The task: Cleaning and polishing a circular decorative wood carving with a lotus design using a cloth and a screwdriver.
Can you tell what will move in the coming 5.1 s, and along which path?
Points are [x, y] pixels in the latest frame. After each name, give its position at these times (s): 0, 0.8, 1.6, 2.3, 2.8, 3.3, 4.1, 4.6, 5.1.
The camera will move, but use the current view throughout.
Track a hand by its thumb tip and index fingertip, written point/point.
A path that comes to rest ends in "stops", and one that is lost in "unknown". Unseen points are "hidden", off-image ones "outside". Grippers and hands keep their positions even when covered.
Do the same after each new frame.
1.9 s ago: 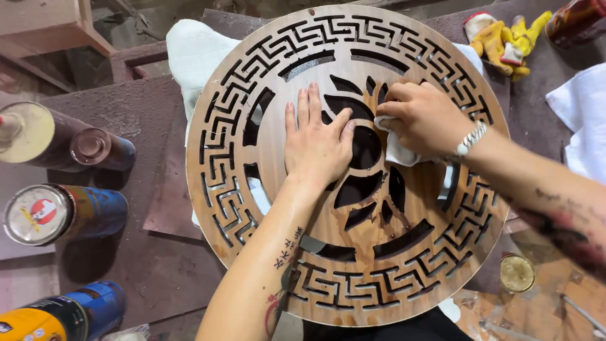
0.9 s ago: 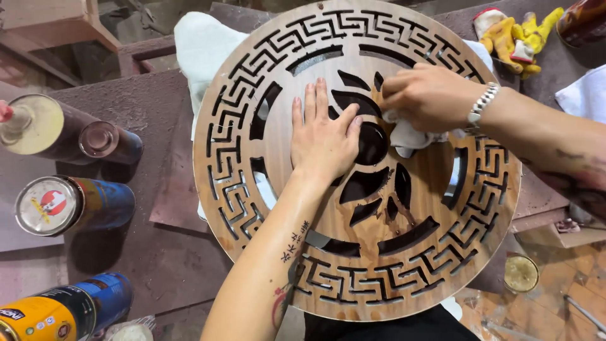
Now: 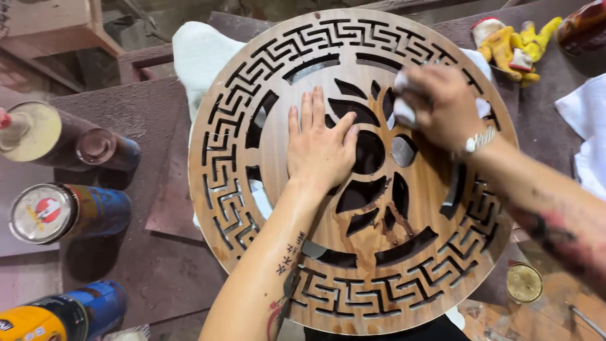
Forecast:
crumpled stained white cloth: [407, 102] [390, 132] [369, 99] [364, 93] [367, 99] [376, 109] stops
left hand: [356, 129]/[350, 113] [359, 128]/[354, 115] [361, 126]/[355, 115] [360, 127]/[352, 111] [362, 127]/[354, 115] [217, 139]/[223, 128] [125, 156]/[126, 161] [205, 115]/[206, 99] [221, 101]/[216, 107]
right hand: [405, 97]/[403, 75] [380, 103]/[371, 102] [368, 80]/[361, 78] [368, 71]/[358, 64] [362, 79]/[360, 71] [374, 90]/[365, 83] [379, 93]/[364, 86] stops

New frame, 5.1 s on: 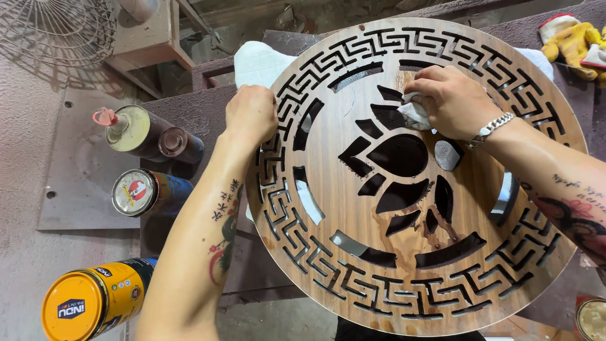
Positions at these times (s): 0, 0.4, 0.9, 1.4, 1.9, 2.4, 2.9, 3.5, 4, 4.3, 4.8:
crumpled stained white cloth: [415, 114] [416, 113] [418, 112] [417, 110] [412, 105] outside [459, 234] [518, 204] [550, 199] [530, 153] [543, 167]
left hand: [270, 105]/[266, 110] [226, 84]/[231, 108] [283, 91]/[272, 91] [257, 106]/[242, 80] [367, 221]/[330, 142] [371, 175]/[363, 182] [462, 227]/[462, 185] [553, 223]/[594, 205] [605, 214]/outside [588, 153]/[590, 161] outside/[604, 178]
right hand: [420, 100]/[405, 90] [413, 95]/[404, 88] [415, 95]/[407, 87] [422, 96]/[410, 89] [418, 82]/[410, 76] outside [543, 243]/[466, 204] [547, 242]/[549, 243] [542, 242]/[542, 242] [541, 246]/[544, 250] [535, 256]/[535, 258]

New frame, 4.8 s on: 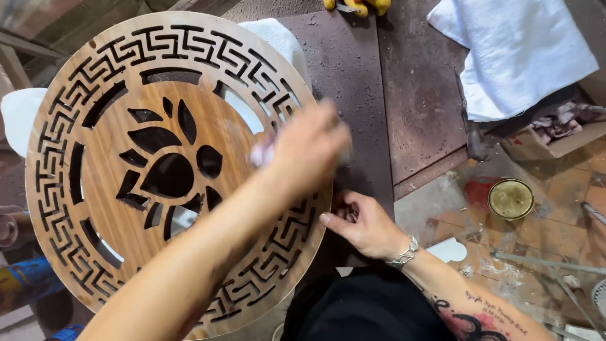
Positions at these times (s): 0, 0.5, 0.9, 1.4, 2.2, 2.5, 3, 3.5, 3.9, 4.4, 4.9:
crumpled stained white cloth: [284, 149] [277, 138] [285, 149] [290, 155] [274, 144] [286, 153] [254, 89] [273, 145] [285, 138] [285, 162] [283, 154]
left hand: [341, 130]/[338, 137] [327, 116]/[333, 116] [328, 132]/[340, 135] [331, 162]/[346, 161] [319, 133]/[335, 135] [327, 143]/[341, 146] [290, 69]/[290, 62] [307, 114]/[313, 117] [290, 124]/[284, 102] [298, 158]/[287, 140] [277, 139]/[274, 127]
right hand: [327, 221]/[336, 218] [326, 220]/[334, 216] [327, 220]/[336, 218] [380, 220]/[363, 200] [321, 222]/[337, 208] [316, 225]/[332, 205] [321, 222]/[335, 205] [324, 221]/[337, 196] [318, 227]/[331, 200] [322, 220]/[334, 192] [323, 214]/[332, 188]

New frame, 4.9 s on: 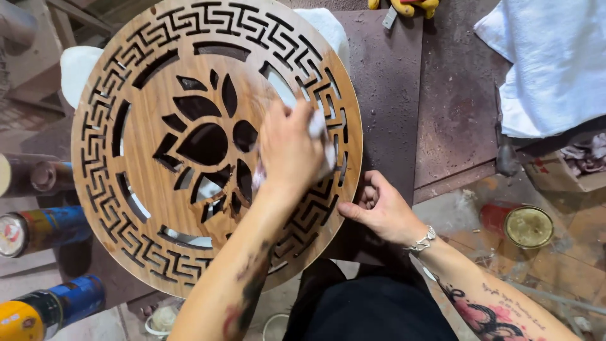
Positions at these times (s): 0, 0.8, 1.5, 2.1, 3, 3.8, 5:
crumpled stained white cloth: [314, 144] [314, 150] [311, 169] [313, 151] [303, 210] [296, 210] [284, 250]
left hand: [310, 128]/[310, 116] [311, 131]/[309, 122] [314, 155]/[314, 152] [342, 161]/[337, 135] [338, 198]/[342, 189] [336, 202]/[338, 194] [311, 254]/[321, 242]
right hand: [344, 208]/[355, 184] [337, 213]/[352, 190] [338, 210]/[352, 181] [349, 125]/[362, 129] [349, 126]/[357, 134] [342, 124]/[354, 138] [348, 117]/[360, 135]

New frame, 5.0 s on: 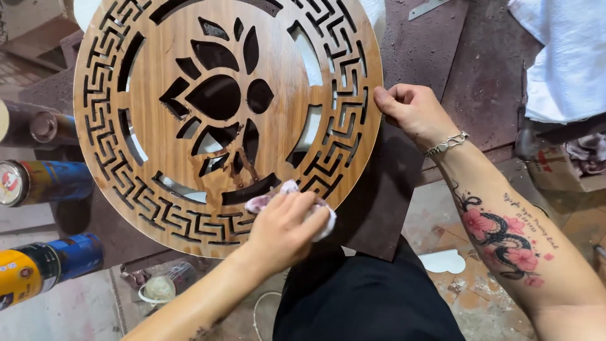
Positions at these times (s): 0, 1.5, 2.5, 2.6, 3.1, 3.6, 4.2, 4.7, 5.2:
crumpled stained white cloth: [289, 207] [282, 195] [308, 119] [293, 153] [287, 143] [278, 147] [243, 97] [241, 91] [233, 93]
left hand: [316, 215]/[327, 206] [328, 208]/[333, 191] [333, 115]/[344, 103] [316, 165]/[334, 163] [293, 149]/[305, 138] [283, 152]/[299, 137] [251, 94]/[241, 81] [249, 87]/[241, 77] [246, 88]/[247, 73]
right hand: [377, 87]/[384, 109] [380, 89]/[384, 108] [375, 140]/[385, 159] [374, 142]/[385, 158] [370, 145]/[384, 159] [375, 142]/[387, 157] [374, 138]/[384, 154] [373, 137]/[383, 152] [378, 139]/[384, 155]

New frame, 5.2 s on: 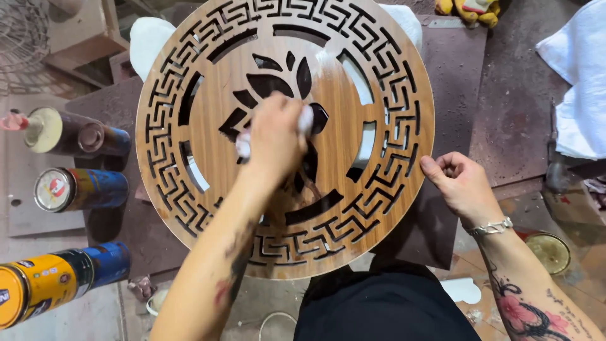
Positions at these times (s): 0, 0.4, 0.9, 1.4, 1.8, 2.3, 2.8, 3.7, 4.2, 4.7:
crumpled stained white cloth: [287, 128] [289, 163] [289, 172] [193, 248] [222, 239] [229, 237] [245, 198] [230, 198] [184, 172] [197, 190]
left hand: [298, 122]/[301, 108] [257, 129]/[269, 121] [171, 170]/[239, 145] [109, 219]/[152, 164] [124, 204]/[192, 156] [95, 217]/[137, 145] [73, 284]/[83, 249] [144, 297]/[145, 281] [134, 264]/[142, 251] [132, 248]/[141, 235]
right hand: [426, 161]/[431, 175] [437, 155]/[447, 162] [321, 160]/[323, 151] [215, 267]/[179, 247] [248, 262]/[215, 249] [253, 250]/[212, 239] [247, 192]/[224, 182] [222, 203]/[215, 201] [178, 162]/[157, 151] [173, 192]/[164, 188]

